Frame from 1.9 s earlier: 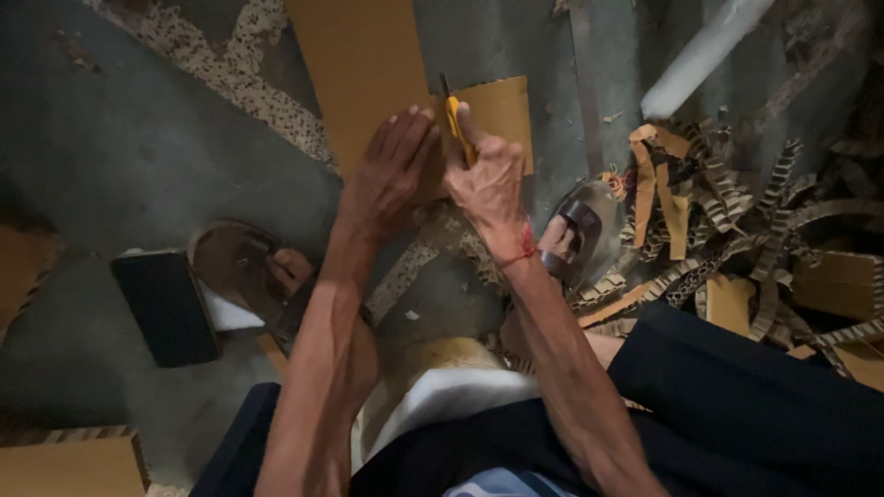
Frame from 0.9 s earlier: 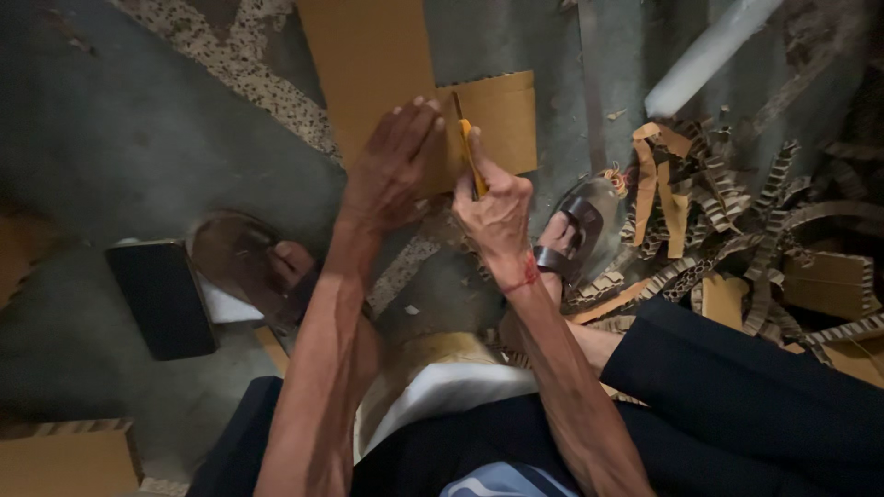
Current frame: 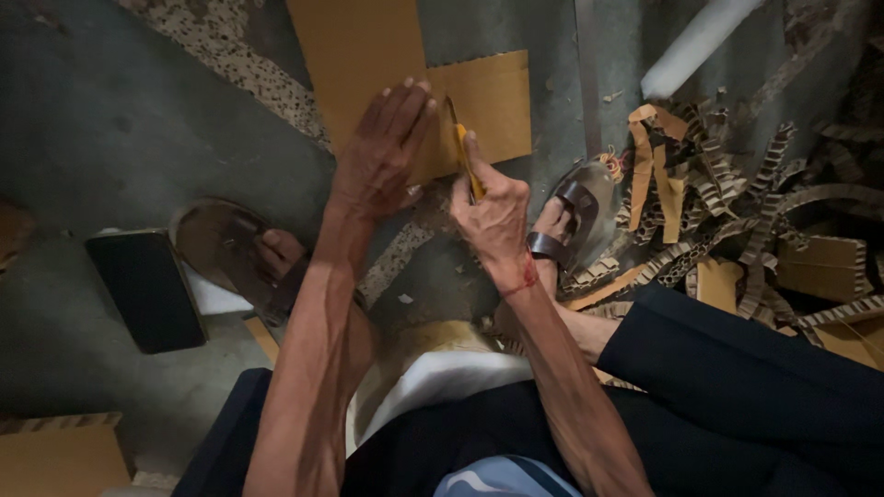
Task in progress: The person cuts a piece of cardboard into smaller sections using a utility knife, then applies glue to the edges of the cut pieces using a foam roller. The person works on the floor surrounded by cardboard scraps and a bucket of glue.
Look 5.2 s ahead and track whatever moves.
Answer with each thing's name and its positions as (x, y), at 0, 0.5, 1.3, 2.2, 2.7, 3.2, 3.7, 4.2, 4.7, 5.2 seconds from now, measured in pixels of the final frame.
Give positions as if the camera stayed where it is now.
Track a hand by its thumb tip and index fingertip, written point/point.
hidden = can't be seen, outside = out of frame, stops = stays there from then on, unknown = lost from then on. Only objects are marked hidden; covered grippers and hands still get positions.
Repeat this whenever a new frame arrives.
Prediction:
L-shaped honeycomb cardboard piece: (394, 69) (394, 69) (394, 69) (394, 69) (394, 69) (394, 69) (394, 69) (394, 69) (394, 69) (364, 40)
yellow utility knife: (464, 152) (463, 166) (476, 210) (478, 191) (458, 128) (461, 131) (470, 163) (477, 215) (563, 167) (522, 72)
left hand: (418, 189)/(427, 101) (425, 184)/(430, 101) (437, 164)/(434, 88) (418, 160)/(428, 88) (425, 176)/(431, 92) (427, 175)/(431, 92) (419, 177)/(430, 87) (437, 177)/(429, 86) (432, 172)/(431, 83) (330, 80)/(250, 56)
right hand: (465, 176)/(470, 121) (467, 185)/(471, 137) (471, 219)/(481, 175) (488, 202)/(493, 163) (469, 155)/(478, 102) (468, 153)/(472, 102) (471, 186)/(470, 135) (469, 223)/(477, 196) (545, 141)/(559, 135) (468, 111)/(504, 84)

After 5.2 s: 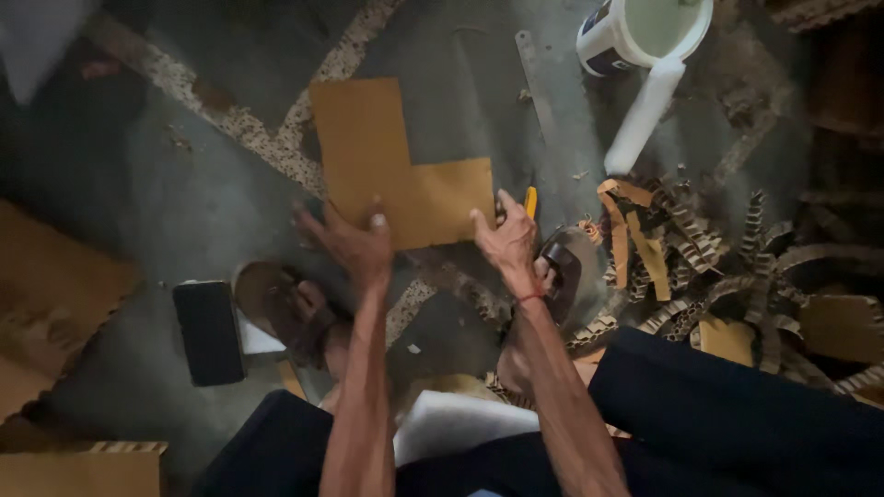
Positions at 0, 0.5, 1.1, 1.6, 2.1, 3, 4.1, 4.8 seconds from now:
L-shaped honeycomb cardboard piece: (389, 174) (365, 205) (360, 222) (378, 226) (390, 196) (373, 233) (353, 167) (357, 182)
left hand: (375, 201)/(324, 192) (331, 155)/(317, 145) (350, 164)/(331, 166) (390, 249)/(394, 226) (394, 239)/(395, 202) (249, 236)/(308, 171) (346, 203)/(350, 177) (359, 237)/(365, 194)
right hand: (476, 213)/(503, 192) (423, 173)/(434, 167) (370, 193)/(372, 152) (390, 183)/(385, 160) (425, 194)/(423, 162) (449, 250)/(437, 209) (455, 152)/(417, 183) (601, 147)/(614, 114)

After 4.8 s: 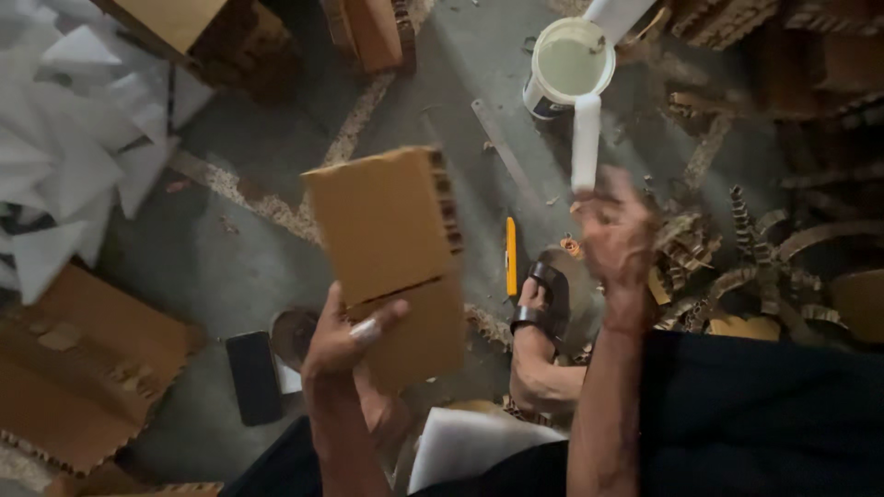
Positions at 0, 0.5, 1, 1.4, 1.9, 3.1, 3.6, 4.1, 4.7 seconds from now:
L-shaped honeycomb cardboard piece: (391, 262) (431, 293) (442, 285) (418, 276) (423, 290) (434, 265) (451, 241) (434, 225) (433, 248)
left hand: (401, 305)/(402, 273) (417, 318)/(415, 293) (421, 279)/(400, 299) (443, 286)/(419, 278) (459, 310)/(455, 293) (446, 306)/(436, 275) (456, 310)/(445, 298) (452, 310)/(451, 321) (412, 263)/(375, 225)
right hand: (587, 201)/(593, 174) (488, 235)/(487, 209) (491, 219)/(493, 199) (441, 291)/(431, 257) (447, 279)/(434, 260) (719, 238)/(662, 235) (545, 212)/(493, 206) (482, 211)/(514, 196) (471, 303)/(479, 285)

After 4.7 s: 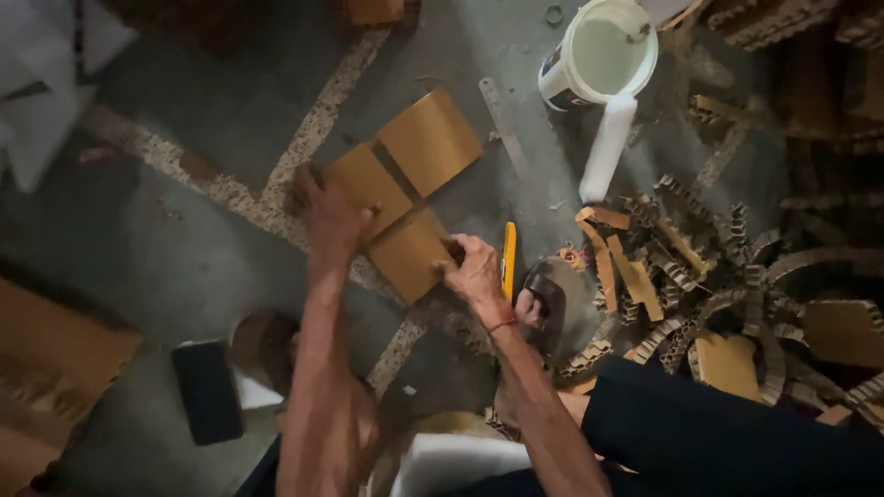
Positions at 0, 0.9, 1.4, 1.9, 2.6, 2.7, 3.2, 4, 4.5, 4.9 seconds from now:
L-shaped honeycomb cardboard piece: (401, 193) (399, 195) (391, 188) (387, 198) (397, 200) (402, 202) (401, 225) (409, 240) (407, 231) (403, 238)
white foam glue applicator: (608, 149) (608, 149) (759, 113) outside (739, 83) (707, 110) (496, 229) (477, 202) (484, 234) (469, 203)
left hand: (375, 209)/(333, 160) (328, 185)/(303, 175) (331, 199)/(317, 189) (307, 187)/(310, 179) (338, 189)/(336, 179) (337, 190)/(333, 185) (339, 210)/(344, 205) (361, 222)/(365, 218) (348, 214)/(354, 210) (347, 217)/(352, 212)
right hand: (439, 259)/(449, 239) (577, 181)/(548, 177) (701, 136)/(714, 130) (684, 26)/(734, 1) (695, 90)/(686, 95) (674, 115)/(665, 122) (473, 238)/(488, 223) (455, 205)/(456, 190) (463, 246)/(463, 229) (443, 225)/(452, 207)

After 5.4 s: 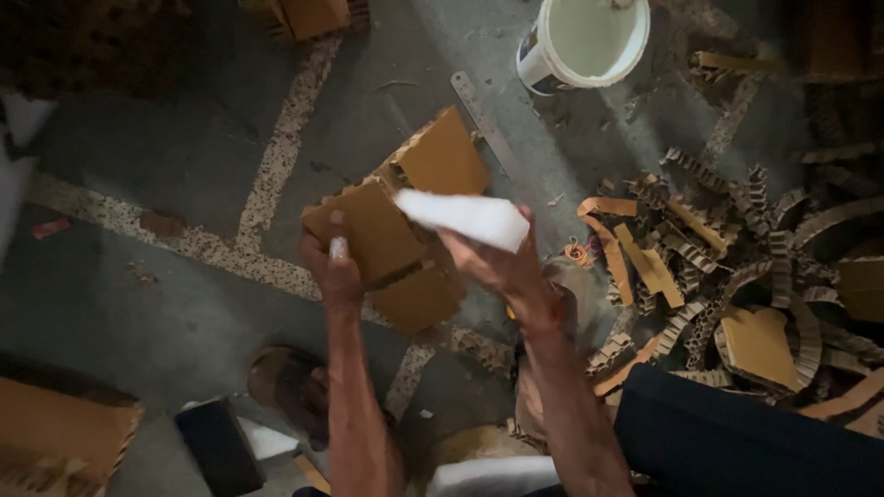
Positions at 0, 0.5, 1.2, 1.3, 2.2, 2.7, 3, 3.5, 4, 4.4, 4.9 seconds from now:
white foam glue applicator: (464, 218) (483, 233) (474, 231) (472, 230) (472, 241) (490, 242) (467, 208) (503, 237) (471, 203) (508, 213) (460, 174)
left hand: (336, 213)/(337, 203) (383, 261)/(338, 232) (380, 269)/(363, 255) (382, 265)/(363, 255) (358, 254)/(370, 245) (405, 293)/(401, 272) (407, 298)/(410, 274) (390, 293)/(397, 275) stops
right hand: (449, 229)/(447, 218) (458, 248)/(465, 235) (449, 245)/(455, 233) (447, 243)/(450, 232) (456, 269)/(459, 244) (471, 270)/(476, 248) (450, 230)/(447, 225) (482, 263)/(484, 241) (441, 231)/(448, 217) (475, 247)/(478, 229) (436, 207)/(439, 193)

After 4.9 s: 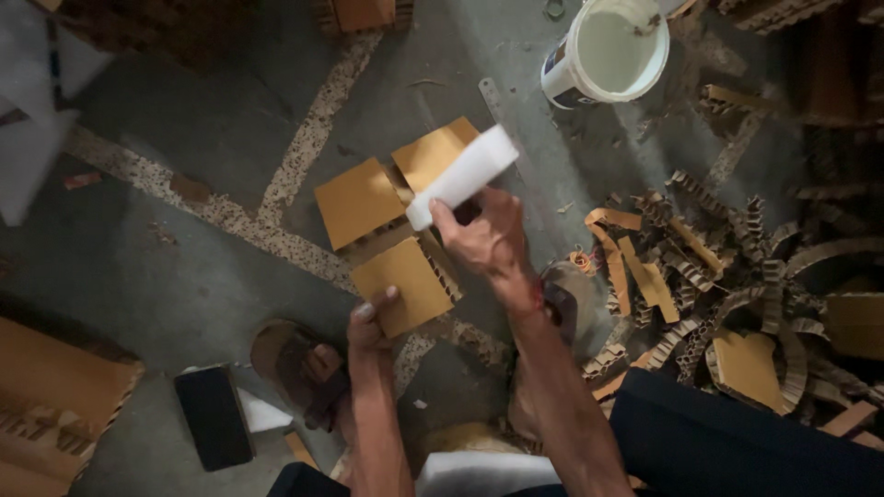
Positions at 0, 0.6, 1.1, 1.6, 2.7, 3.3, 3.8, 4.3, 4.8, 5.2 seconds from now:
L-shaped honeycomb cardboard piece: (398, 225) (393, 218) (395, 214) (391, 210) (391, 202) (395, 190) (388, 181) (379, 193) (387, 207) (389, 200)
white foam glue applicator: (463, 175) (479, 182) (514, 198) (510, 251) (540, 234) (520, 229) (499, 227) (497, 243) (549, 209) (590, 163)
left hand: (387, 293)/(397, 273) (379, 287)/(387, 272) (378, 284)/(384, 261) (372, 279)/(377, 256) (374, 270)/(378, 250) (385, 260)/(394, 249) (375, 253)/(385, 240) (359, 273)/(376, 262) (379, 268)/(381, 253) (374, 265)/(364, 254)
right hand: (438, 204)/(441, 192) (450, 210)/(456, 195) (475, 234)/(484, 211) (494, 298)/(497, 262) (507, 261)/(516, 239) (499, 267)/(503, 241) (502, 254)/(499, 233) (509, 255)/(510, 234) (504, 219)/(517, 199) (537, 188)/(549, 177)

